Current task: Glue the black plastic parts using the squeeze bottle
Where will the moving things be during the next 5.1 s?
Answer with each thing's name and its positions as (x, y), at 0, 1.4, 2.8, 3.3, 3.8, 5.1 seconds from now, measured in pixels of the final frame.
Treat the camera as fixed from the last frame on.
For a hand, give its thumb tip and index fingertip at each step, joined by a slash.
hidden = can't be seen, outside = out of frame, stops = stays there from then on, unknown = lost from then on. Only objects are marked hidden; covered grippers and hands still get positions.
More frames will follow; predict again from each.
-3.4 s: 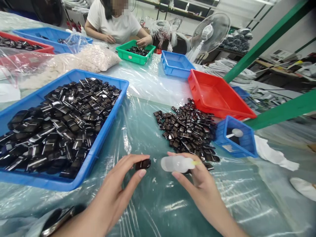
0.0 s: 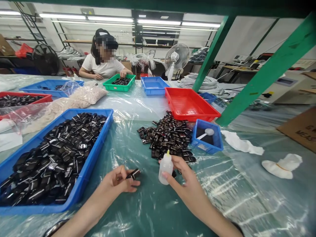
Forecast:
translucent squeeze bottle with yellow nozzle: (166, 169) (160, 181) hidden (166, 200) stops
glossy black plastic part: (133, 174) (124, 175) (125, 189) (129, 196) (130, 199) (132, 196)
left hand: (136, 173)/(124, 182) (128, 169)/(130, 181) (127, 190)/(135, 187) (130, 199)/(139, 191) (134, 205)/(140, 195) (132, 203)/(140, 191)
right hand: (163, 171)/(164, 160) (160, 186)/(158, 172) unknown

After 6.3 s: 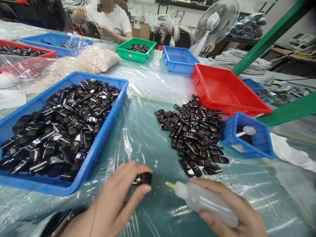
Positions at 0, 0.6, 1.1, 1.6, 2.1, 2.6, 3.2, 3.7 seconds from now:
translucent squeeze bottle with yellow nozzle: (206, 203) (175, 158) (175, 158) (175, 158) (175, 158) (188, 161) (206, 168) (201, 167)
glossy black plastic part: (143, 179) (136, 167) (142, 182) (151, 202) (149, 213) hidden hidden hidden
glossy black plastic part: hidden hidden hidden hidden hidden hidden (157, 150) (160, 175)
left hand: (146, 183)/(152, 176) (138, 166)/(144, 163) (143, 186)/(154, 179) (151, 211)/(162, 199) (133, 208)/(147, 180) (163, 140)/(163, 132) (158, 145)/(157, 148) (157, 168)/(156, 159)
right hand: (195, 203)/(192, 179) (180, 171)/(181, 162) (162, 176)/(155, 177) (158, 208)/(164, 206) (171, 230)/(178, 209) (184, 161)/(190, 150) (202, 171)/(205, 156) (197, 169)/(201, 156)

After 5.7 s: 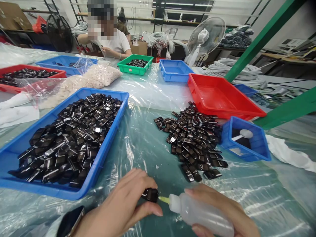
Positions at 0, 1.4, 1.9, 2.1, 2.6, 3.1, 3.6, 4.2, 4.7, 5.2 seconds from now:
translucent squeeze bottle with yellow nozzle: hidden (194, 211) (198, 208) (197, 206) (202, 201) (170, 156) (167, 155) stops
glossy black plastic part: (150, 195) (150, 201) (154, 199) (154, 198) (150, 189) (140, 166) (143, 174) (151, 186) (153, 193) (150, 198)
left hand: (162, 211)/(156, 193) (163, 204)/(155, 201) (160, 210)/(157, 196) (161, 209)/(157, 196) (156, 192)/(154, 186) (140, 166)/(147, 169) (143, 176)/(150, 174) (149, 188)/(158, 192) (151, 194)/(159, 200) (152, 207)/(160, 198)

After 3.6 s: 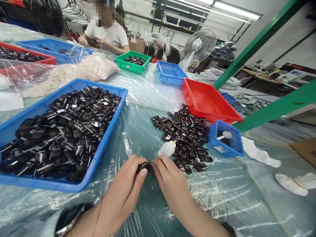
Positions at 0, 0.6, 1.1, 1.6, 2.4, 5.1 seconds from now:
translucent squeeze bottle with yellow nozzle: (167, 149) (167, 149) (167, 149) (167, 149) (213, 148) hidden
glossy black plastic part: (144, 167) (152, 178) (154, 183) (153, 187) hidden hidden
left hand: (145, 169)/(151, 167) (150, 179)/(158, 183) (154, 184)/(158, 190) (156, 194)/(160, 187) (171, 174)/(176, 170) (152, 183)/(161, 174)
right hand: (156, 164)/(150, 167) (166, 172)/(161, 177) (163, 175)/(159, 181) (162, 178)/(156, 179) (201, 146)/(205, 139) unknown

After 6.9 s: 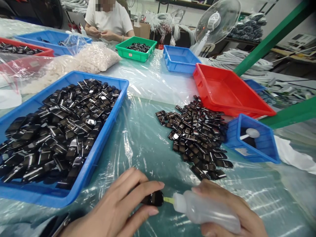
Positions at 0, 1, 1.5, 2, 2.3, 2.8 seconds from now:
translucent squeeze bottle with yellow nozzle: (207, 211) (204, 201) (179, 164) (177, 167) stops
glossy black plastic part: (154, 198) (150, 191) (129, 160) (142, 195) (144, 202) (150, 211)
left hand: (155, 205)/(164, 186) (148, 195)/(160, 179) (129, 164)/(138, 153) (139, 199)/(157, 183) (143, 207)/(159, 192) (147, 219)/(164, 199)
right hand: (197, 221)/(192, 193) (205, 209)/(194, 188) (179, 166)/(184, 150) (153, 178)/(144, 180) (161, 207)/(159, 207) (161, 221)/(164, 219)

